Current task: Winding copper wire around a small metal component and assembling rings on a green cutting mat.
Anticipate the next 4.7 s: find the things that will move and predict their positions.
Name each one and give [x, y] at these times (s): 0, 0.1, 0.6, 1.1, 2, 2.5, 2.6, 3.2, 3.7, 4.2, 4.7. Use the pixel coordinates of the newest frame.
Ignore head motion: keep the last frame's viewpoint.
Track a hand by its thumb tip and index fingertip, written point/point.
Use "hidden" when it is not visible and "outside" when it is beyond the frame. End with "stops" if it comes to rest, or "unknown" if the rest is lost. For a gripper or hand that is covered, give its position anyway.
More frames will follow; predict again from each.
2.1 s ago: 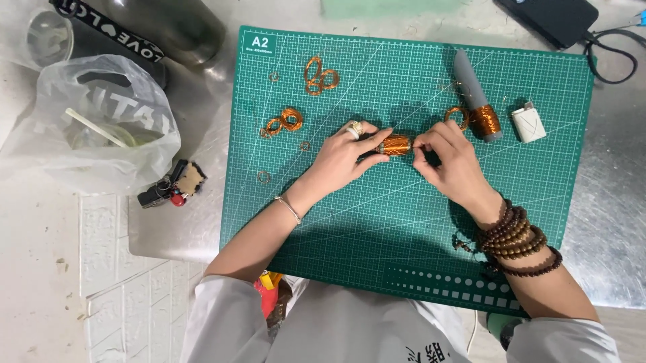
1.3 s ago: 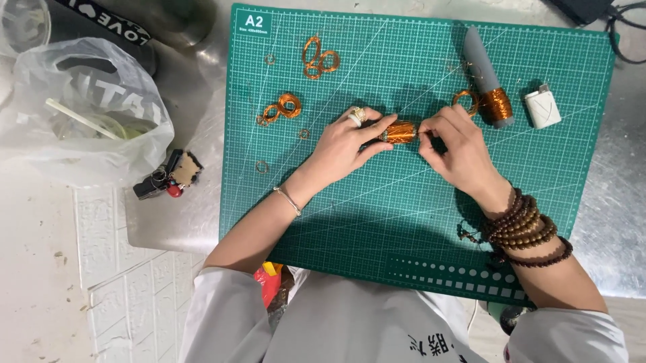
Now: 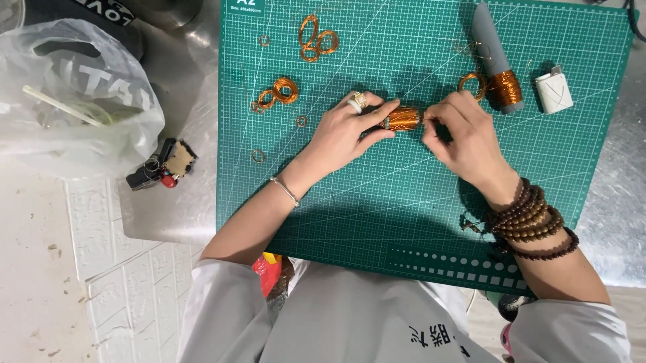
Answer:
copper-wound motor rotor: [405, 119] [406, 118] [406, 119] [408, 121] [414, 128] [412, 128] [412, 128] [416, 118] [405, 133] [408, 132] [408, 128]
thin loose copper wire strand: hidden hidden [448, 112] [440, 115] [426, 128] [418, 128] [417, 124] [458, 142] [464, 145] stops
left hand: [392, 135]/[394, 106] [392, 135]/[394, 106] [392, 135]/[394, 107] [392, 131]/[393, 93] [419, 131]/[420, 132] [400, 124]/[399, 129] [390, 120]/[389, 125] [404, 120]/[415, 96] [389, 141]/[384, 138] [391, 143]/[394, 126] [389, 138]/[399, 121]
right hand: [428, 119]/[427, 120] [434, 116]/[430, 119] [454, 110]/[452, 112] [449, 114]/[446, 114] [428, 127]/[423, 128] [433, 125]/[425, 128] [434, 122]/[425, 127] [454, 111]/[452, 113] [482, 112]/[477, 118] [490, 104]/[489, 112] [454, 125]/[458, 132]

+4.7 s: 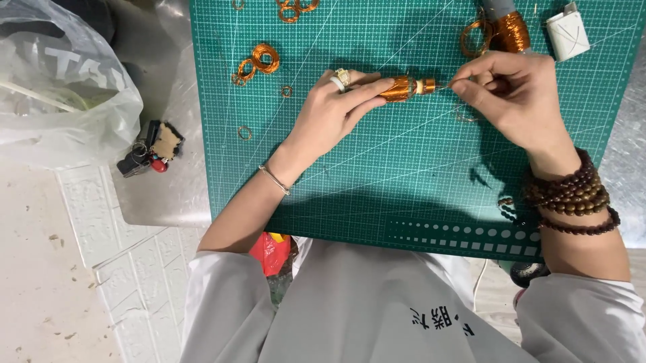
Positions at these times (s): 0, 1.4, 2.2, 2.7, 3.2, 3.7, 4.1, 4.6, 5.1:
thin loose copper wire strand: [463, 107] [427, 92] [415, 109] [405, 115] [442, 107] [449, 107] [447, 108] [432, 106] [428, 108]
left hand: [381, 103]/[390, 82] [373, 90]/[393, 82] [368, 91]/[401, 91] [363, 93]/[399, 94] [380, 108]/[383, 74] [379, 107]/[382, 76] [379, 104]/[382, 75] [379, 97]/[380, 68] [378, 88]/[387, 62]
right hand: [452, 81]/[456, 89] [430, 91]/[429, 85] [416, 114]/[415, 110] [407, 128]/[406, 117] [443, 108]/[439, 109] [450, 104]/[446, 104] [449, 107]/[445, 106] [440, 110]/[437, 108] [435, 114]/[432, 112]

